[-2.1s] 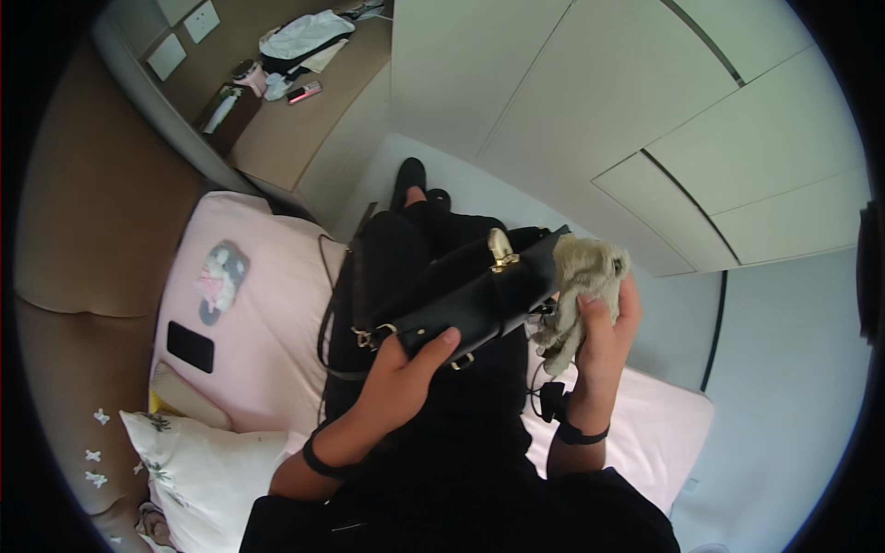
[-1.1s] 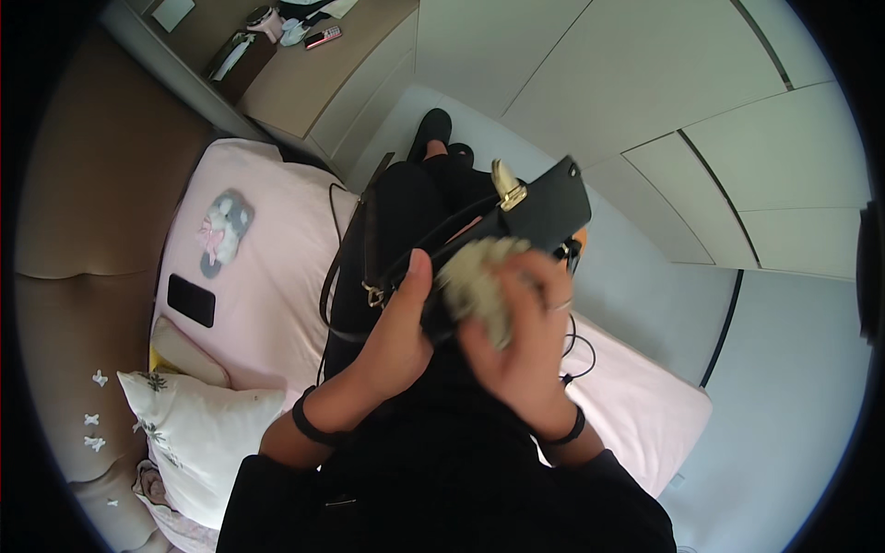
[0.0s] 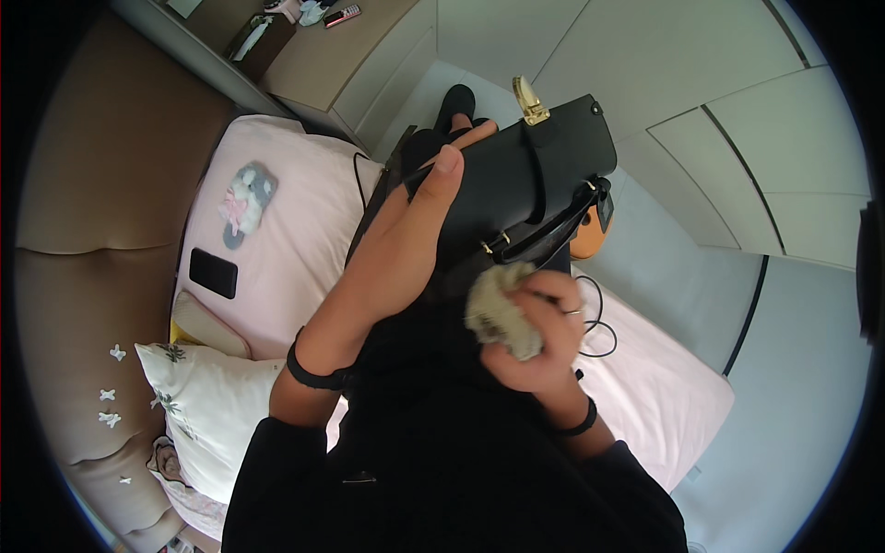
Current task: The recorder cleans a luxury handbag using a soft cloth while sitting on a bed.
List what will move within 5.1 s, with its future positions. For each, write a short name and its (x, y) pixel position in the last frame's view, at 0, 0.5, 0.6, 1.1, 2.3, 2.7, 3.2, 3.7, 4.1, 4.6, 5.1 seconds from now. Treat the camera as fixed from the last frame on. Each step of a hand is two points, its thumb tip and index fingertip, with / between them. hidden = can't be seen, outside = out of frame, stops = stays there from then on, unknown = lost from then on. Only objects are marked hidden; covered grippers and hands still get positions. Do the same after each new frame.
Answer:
black and brown leather handbag: (505, 194) (505, 190) (495, 197) (490, 197) (484, 199) (485, 190) (489, 218) (507, 223) (505, 200) (511, 201) (519, 211)
beige cleaning cloth: (501, 307) (551, 230) (552, 225) (528, 296) (566, 229) (520, 235) (493, 183) (541, 231) (535, 217) (558, 270) (556, 291)
left hand: (439, 139)/(487, 141) (497, 259)/(500, 182) (488, 269)/(492, 212) (465, 230)/(474, 188) (496, 230)/(495, 192) (478, 204)/(486, 181) (514, 265)/(511, 205) (532, 276)/(527, 239) (525, 260)/(497, 240) (525, 272)/(496, 257) (508, 282)/(489, 263)
right hand: (485, 333)/(500, 297) (542, 235)/(562, 198) (544, 232)/(562, 194) (505, 322)/(533, 278) (560, 254)/(567, 211) (521, 259)/(530, 215) (532, 251)/(535, 181) (565, 280)/(553, 219) (565, 244)/(573, 238) (538, 281)/(565, 229) (537, 308)/(561, 257)

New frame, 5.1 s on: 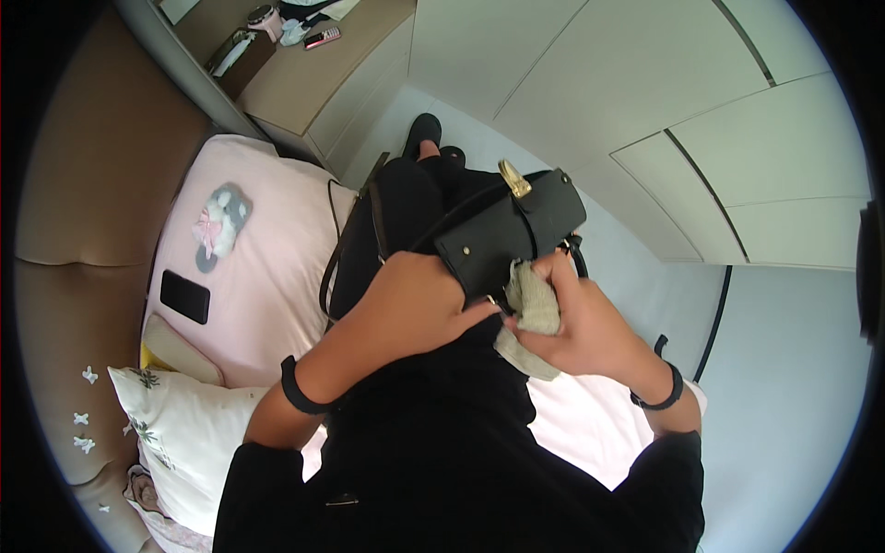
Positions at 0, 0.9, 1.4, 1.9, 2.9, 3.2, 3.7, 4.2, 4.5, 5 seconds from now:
black and brown leather handbag: (495, 238) (499, 255) (500, 269) (498, 275) (508, 249) (505, 247) (532, 253) (544, 248) (535, 244) (525, 253)
beige cleaning cloth: (532, 312) (600, 345) (614, 296) (659, 310) (595, 288) (600, 293) (611, 299) (550, 330) (541, 327) (519, 342)
left hand: (486, 306)/(467, 288) (593, 389)/(589, 318) (586, 381)/(592, 333) (532, 394)/(561, 358) (516, 311)/(509, 278) (520, 293)/(521, 286) (526, 305)/(530, 303) (526, 293)/(525, 290) (509, 298)/(527, 281) (500, 302)/(537, 287)
right hand: (514, 329)/(536, 280) (563, 364)/(593, 346) (585, 292)/(611, 285) (662, 302)/(683, 291) (594, 284)/(620, 256) (604, 284)/(623, 254) (584, 293)/(627, 279) (527, 337)/(543, 285) (532, 341)/(550, 283) (530, 347)/(513, 305)

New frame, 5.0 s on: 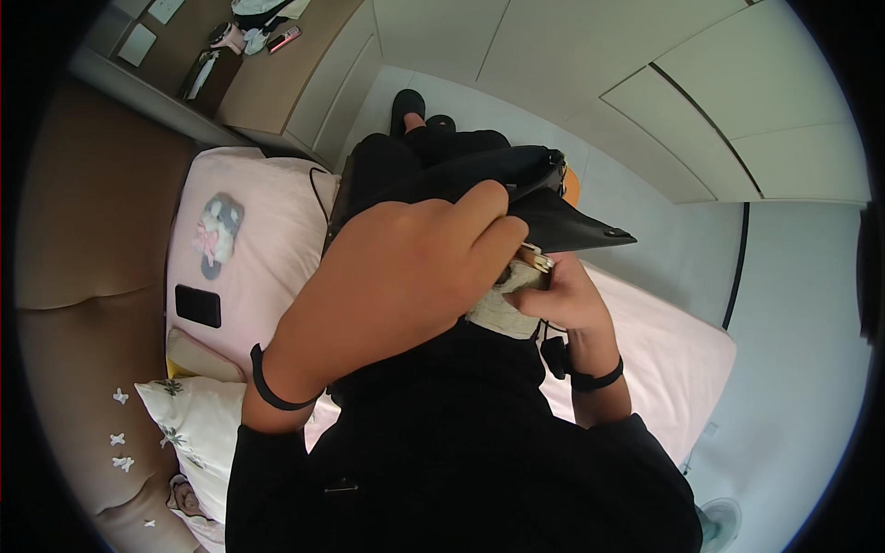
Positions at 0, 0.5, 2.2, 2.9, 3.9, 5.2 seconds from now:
black and brown leather handbag: (477, 200) (469, 214) (480, 235) (467, 228) (460, 224) (432, 221)
beige cleaning cloth: (507, 299) (519, 309) (618, 267) (530, 184) (602, 140) (511, 208)
left hand: (458, 255)/(496, 234) (460, 252)/(502, 243) (471, 252)/(431, 270) (466, 244)/(464, 214) (418, 229)/(428, 214) (391, 211)/(408, 205)
right hand: (521, 303)/(496, 260) (524, 305)/(504, 283) (623, 283)/(628, 220) (544, 199)/(542, 144) (631, 135)/(627, 104) (516, 235)/(519, 199)

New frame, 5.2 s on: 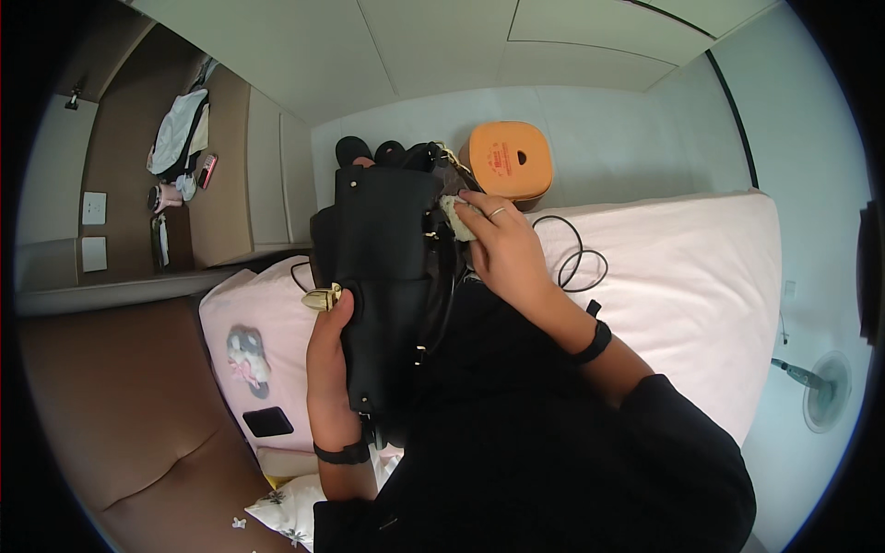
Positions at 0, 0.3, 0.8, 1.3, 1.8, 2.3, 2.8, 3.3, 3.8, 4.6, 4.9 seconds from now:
black and brown leather handbag: (390, 276) (395, 275) (416, 280) (425, 277) (412, 289) (406, 289) (413, 278) (412, 276) (403, 275) (419, 272) (428, 279)
beige cleaning cloth: (459, 217) (516, 216) (542, 275) (604, 298) (613, 327) (527, 205) (543, 202) (585, 247) (567, 280) (600, 228) (567, 249)
left hand: (346, 294)/(365, 272) (343, 294)/(365, 273) (363, 299)/(377, 278) (395, 298)/(365, 268) (536, 264)/(530, 242) (507, 235)/(507, 250) (531, 266)/(530, 247) (537, 298)/(550, 280) (514, 291)/(511, 301) (528, 316)/(528, 326) (550, 339)/(544, 343)
right hand: (480, 237)/(460, 204) (529, 207)/(510, 178) (511, 204)/(497, 219) (599, 232)/(591, 239) (636, 238)/(607, 260) (544, 204)/(547, 170) (533, 213)/(527, 186) (582, 245)/(565, 217) (565, 303)/(543, 274) (592, 208)/(591, 188) (562, 248)/(552, 226)

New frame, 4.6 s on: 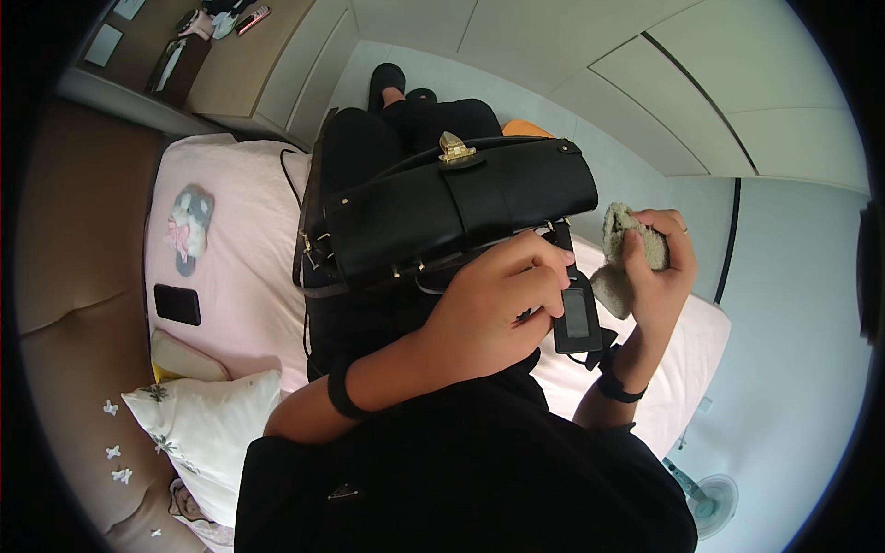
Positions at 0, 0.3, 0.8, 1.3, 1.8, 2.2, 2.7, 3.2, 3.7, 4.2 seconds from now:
black and brown leather handbag: (454, 207) (460, 218) (456, 212) (448, 189) (449, 197) (442, 196) (439, 196) (441, 206) (439, 193) (433, 195)
beige cleaning cloth: (625, 257) (597, 258) (608, 293) (573, 273) (564, 222) (561, 218) (550, 246) (555, 261) (571, 264) (557, 270)
left hand: (537, 302)/(545, 310) (552, 333)/(551, 333) (560, 290)/(559, 281) (530, 135)/(505, 122) (524, 122)/(511, 131) (542, 174)/(527, 165) (533, 161)/(522, 150) (551, 190)/(536, 163) (550, 224)/(547, 176) (543, 199)/(537, 152)
right hand: (627, 237)/(636, 221) (592, 256)/(596, 232) (619, 286)/(602, 270) (588, 252)/(579, 239) (549, 208)/(569, 189) (538, 200)/(560, 178) (555, 202)/(558, 190) (564, 216)/(561, 201) (560, 237)/(568, 204) (555, 233)/(556, 220)

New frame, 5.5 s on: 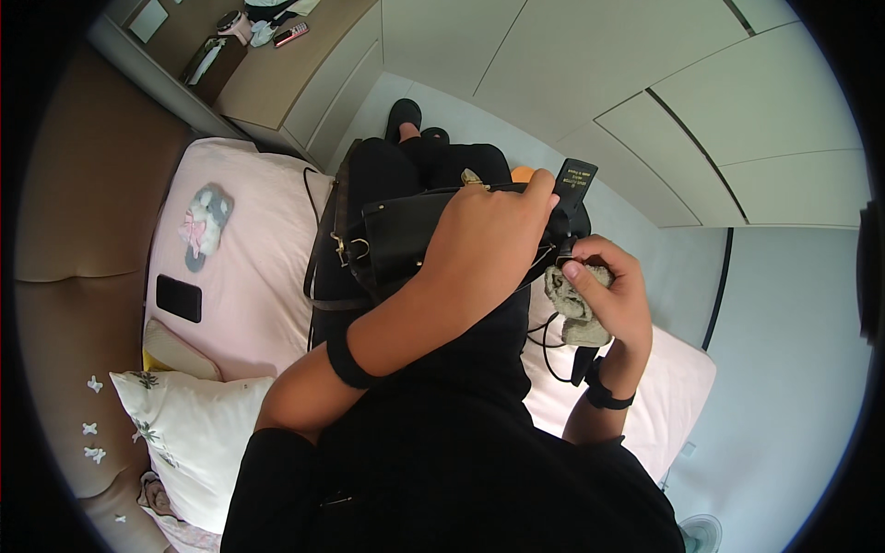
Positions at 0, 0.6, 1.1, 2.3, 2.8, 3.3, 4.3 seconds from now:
black and brown leather handbag: (456, 238) (462, 250) (470, 247) (478, 279) (507, 253) (509, 297) (452, 203)
beige cleaning cloth: (579, 301) (611, 286) (598, 309) (511, 381) (560, 362) (558, 311) (546, 212)
left hand: (552, 204)/(534, 198) (562, 237)/(550, 233) (422, 229)/(419, 206) (471, 301)/(479, 268) (490, 331)/(507, 286) (472, 269)/(508, 179) (415, 184)/(418, 178)
right hand: (564, 270)/(568, 262) (593, 255)/(596, 230) (579, 286)/(573, 272) (518, 313)/(505, 289) (559, 324)/(549, 270) (639, 340)/(593, 325) (570, 170)/(563, 173)

